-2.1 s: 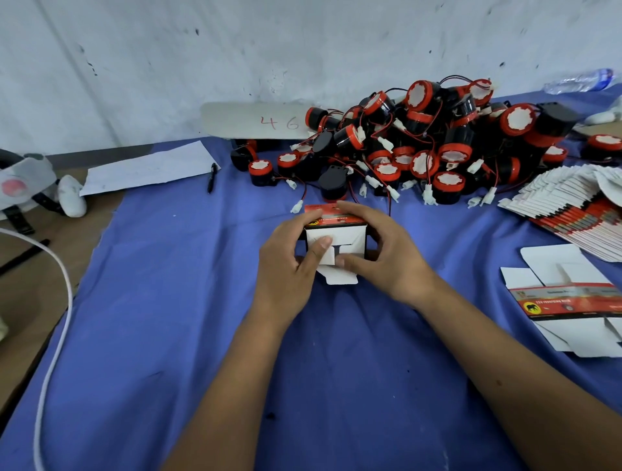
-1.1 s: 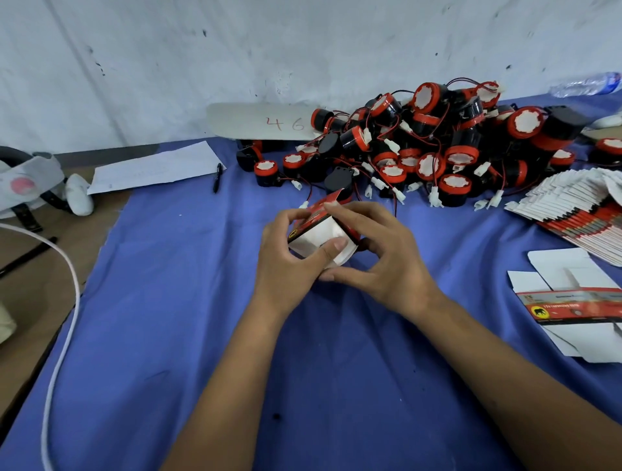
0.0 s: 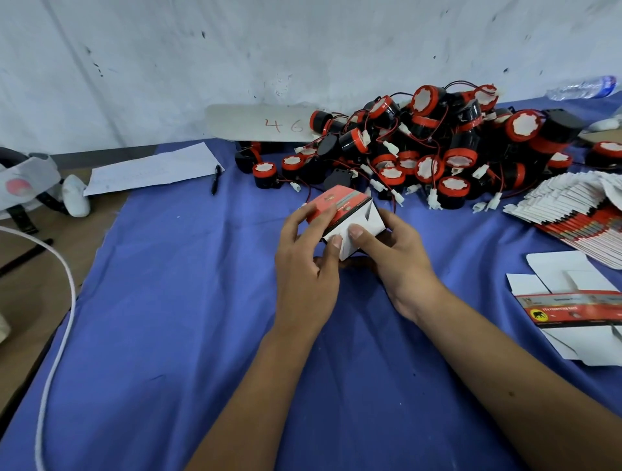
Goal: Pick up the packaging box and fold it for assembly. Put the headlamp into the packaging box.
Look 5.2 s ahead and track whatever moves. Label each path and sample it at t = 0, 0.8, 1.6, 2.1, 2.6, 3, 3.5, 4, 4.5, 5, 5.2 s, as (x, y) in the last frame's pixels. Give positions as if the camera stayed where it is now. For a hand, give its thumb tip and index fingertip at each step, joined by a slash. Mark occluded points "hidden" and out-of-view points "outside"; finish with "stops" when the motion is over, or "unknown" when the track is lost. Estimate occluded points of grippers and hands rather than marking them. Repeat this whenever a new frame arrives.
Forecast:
red and white packaging box: (346, 219) (355, 226) (352, 232) (314, 229) (309, 236) (305, 235) (296, 235) (312, 258) (316, 250) (313, 249) (313, 246)
black and red headlamp: (337, 181) (337, 181) (337, 181) (336, 191) (377, 179) (355, 224) (345, 264) (292, 213) (314, 220) (315, 229) (312, 236)
left hand: (329, 234)/(328, 201) (322, 229)/(328, 218) (339, 231)/(311, 210) (286, 239)/(286, 233) (281, 248)/(281, 244) (280, 247)/(277, 246) (273, 238)/(263, 223) (286, 233)/(289, 230) (289, 232)/(296, 225) (285, 221)/(301, 221) (289, 220)/(302, 224)
right hand: (353, 228)/(354, 211) (352, 238)/(376, 190) (403, 198)/(385, 192) (325, 212)/(323, 184) (377, 173)/(388, 168) (357, 209)/(351, 220) (377, 265)/(344, 236) (292, 224)/(293, 218) (300, 233)/(308, 203) (307, 238)/(320, 211) (303, 239)/(315, 223)

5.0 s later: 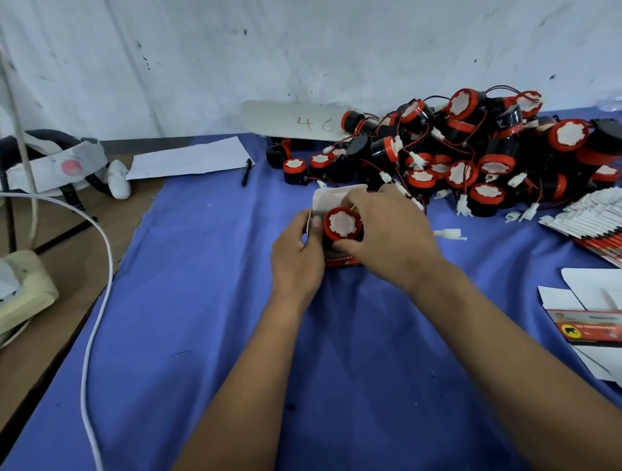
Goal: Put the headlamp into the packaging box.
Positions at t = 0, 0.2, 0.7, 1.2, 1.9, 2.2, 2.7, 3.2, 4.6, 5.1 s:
red and white packaging box: (338, 245) (338, 242) (347, 239) (346, 240) (352, 242) (344, 241) (351, 247) (353, 250) (364, 246) (355, 243)
black and red headlamp: (342, 225) (338, 232) (340, 236) (341, 236) (346, 241) (346, 241) hidden hidden (366, 245) hidden
left hand: (313, 216)/(328, 217) (316, 215)/(329, 220) (337, 224)/(324, 220) (335, 227)/(326, 224) (333, 230)/(340, 235) (330, 234)/(341, 237) (343, 264)/(350, 234) (356, 269)/(348, 234) (349, 236)/(345, 232) (354, 228)/(347, 232)
right hand: (333, 234)/(348, 208) (330, 234)/(342, 220) (369, 206)/(379, 218) (360, 203)/(357, 201) (373, 208)/(371, 209) (337, 235)/(366, 230) (330, 240)/(366, 226) (349, 225)/(361, 221) (379, 209)/(382, 208) (367, 209)/(366, 212)

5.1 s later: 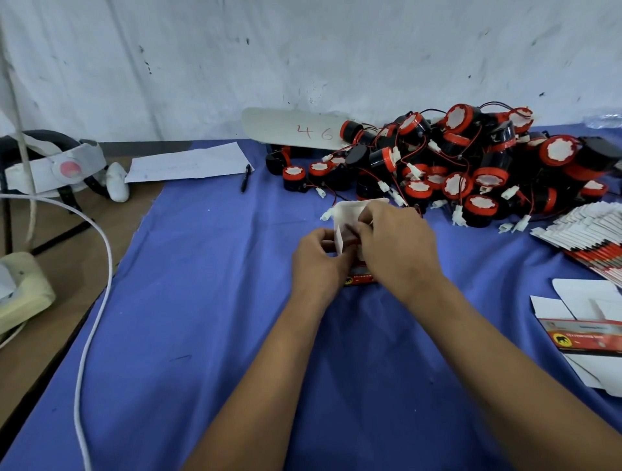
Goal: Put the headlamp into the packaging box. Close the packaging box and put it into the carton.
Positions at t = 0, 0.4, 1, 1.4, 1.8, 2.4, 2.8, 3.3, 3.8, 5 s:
red and white packaging box: (355, 251) (354, 247) (362, 246) (361, 249) (367, 248) (359, 246) (358, 247) (358, 247) (357, 247) (377, 256)
left hand: (354, 236)/(347, 240) (353, 244)/(350, 240) (345, 249)/(353, 254) (349, 248)/(351, 254) (348, 253)/(369, 242) (346, 247)/(354, 256) (343, 245)/(363, 244) (342, 242)/(363, 247) (343, 239)/(362, 252) (375, 264)/(363, 258)
right hand: (367, 218)/(366, 220) (360, 238)/(342, 237) (324, 208)/(347, 248) (341, 212)/(350, 239) (358, 212)/(360, 229) (349, 239)/(346, 256) (351, 236)/(349, 239) (358, 244)/(344, 250) (350, 255)/(349, 265) (394, 220)/(392, 231)

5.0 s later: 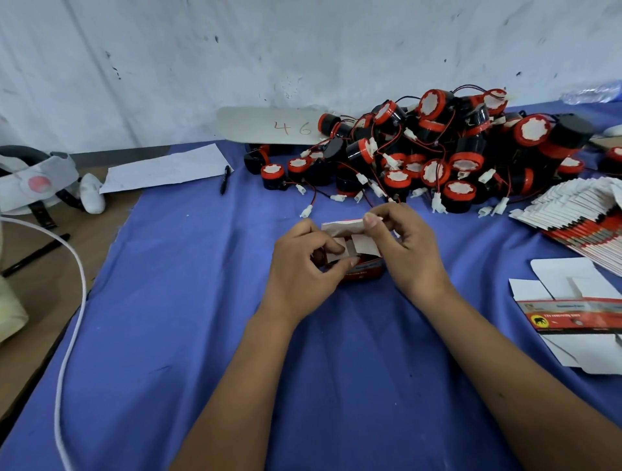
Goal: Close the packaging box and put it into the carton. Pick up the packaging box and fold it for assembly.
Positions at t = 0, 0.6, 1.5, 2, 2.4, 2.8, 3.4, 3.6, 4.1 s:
red and white packaging box: (354, 251) (347, 250) (351, 253) (351, 252) (351, 253) (371, 257) hidden hidden hidden
left hand: (353, 258)/(340, 253) (346, 261)/(316, 253) (337, 252)/(345, 237) (340, 265)/(341, 254) (349, 262)/(343, 258) (363, 257)/(360, 253) unknown
right hand: (367, 213)/(367, 224) (360, 248)/(358, 239) (365, 251)/(363, 245) (362, 254)/(364, 250) (361, 260)/(359, 251) (378, 256)/(383, 252) unknown

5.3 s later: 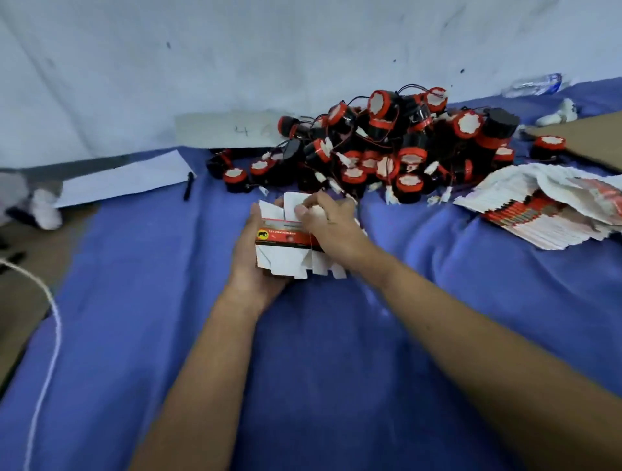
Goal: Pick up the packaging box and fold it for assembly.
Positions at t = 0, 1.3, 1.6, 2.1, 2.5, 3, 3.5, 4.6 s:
red and white packaging box: (301, 236) (290, 230) (282, 230) (274, 232) (285, 239) (285, 233) (289, 231) (301, 227)
left hand: (257, 207)/(294, 201) (292, 242)/(282, 207) (258, 226)/(242, 211) (276, 223)/(272, 212) (270, 234)/(269, 209) (270, 249)/(274, 210) (282, 230)/(287, 209) (288, 229)/(278, 200)
right hand: (295, 210)/(301, 213) (287, 238)/(298, 204) (279, 243)/(305, 204) (293, 227)/(308, 188) (277, 246)/(283, 200) (294, 243)/(295, 207) (300, 234)/(301, 200) (301, 228)/(307, 194)

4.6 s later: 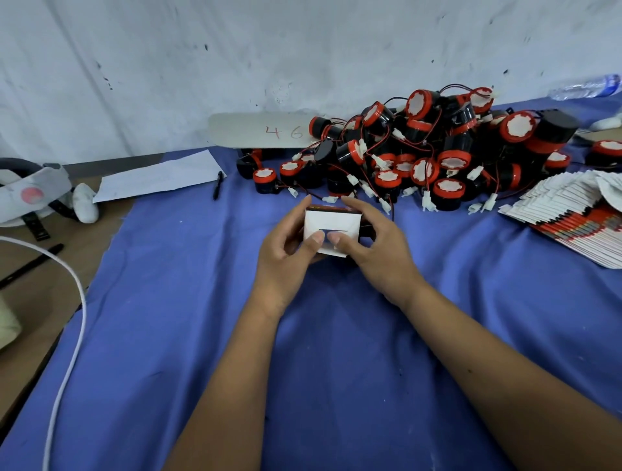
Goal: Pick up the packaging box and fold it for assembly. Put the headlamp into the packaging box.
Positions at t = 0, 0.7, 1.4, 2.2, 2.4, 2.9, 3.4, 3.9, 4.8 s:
red and white packaging box: (332, 231) (312, 222) (314, 224) (339, 214) (344, 215) (347, 219) (341, 225) (332, 218) (333, 233)
black and red headlamp: (449, 193) (449, 193) (449, 193) (449, 193) (449, 193) (449, 193) (449, 193) (449, 193) (421, 218)
left hand: (319, 233)/(308, 202) (307, 221)/(289, 218) (318, 223)/(296, 226) (327, 236)/(324, 212) (330, 232)/(329, 213) (315, 224)/(325, 210) (309, 221)/(317, 218) (322, 217)/(326, 226) (310, 240)/(314, 224)
right hand: (332, 232)/(340, 197) (323, 238)/(327, 198) (316, 248)/(324, 199) (348, 225)/(351, 194) (351, 224)/(359, 193) (348, 225)/(363, 197) (342, 228)/(350, 202) (341, 251)/(321, 207) (406, 228)/(441, 217)

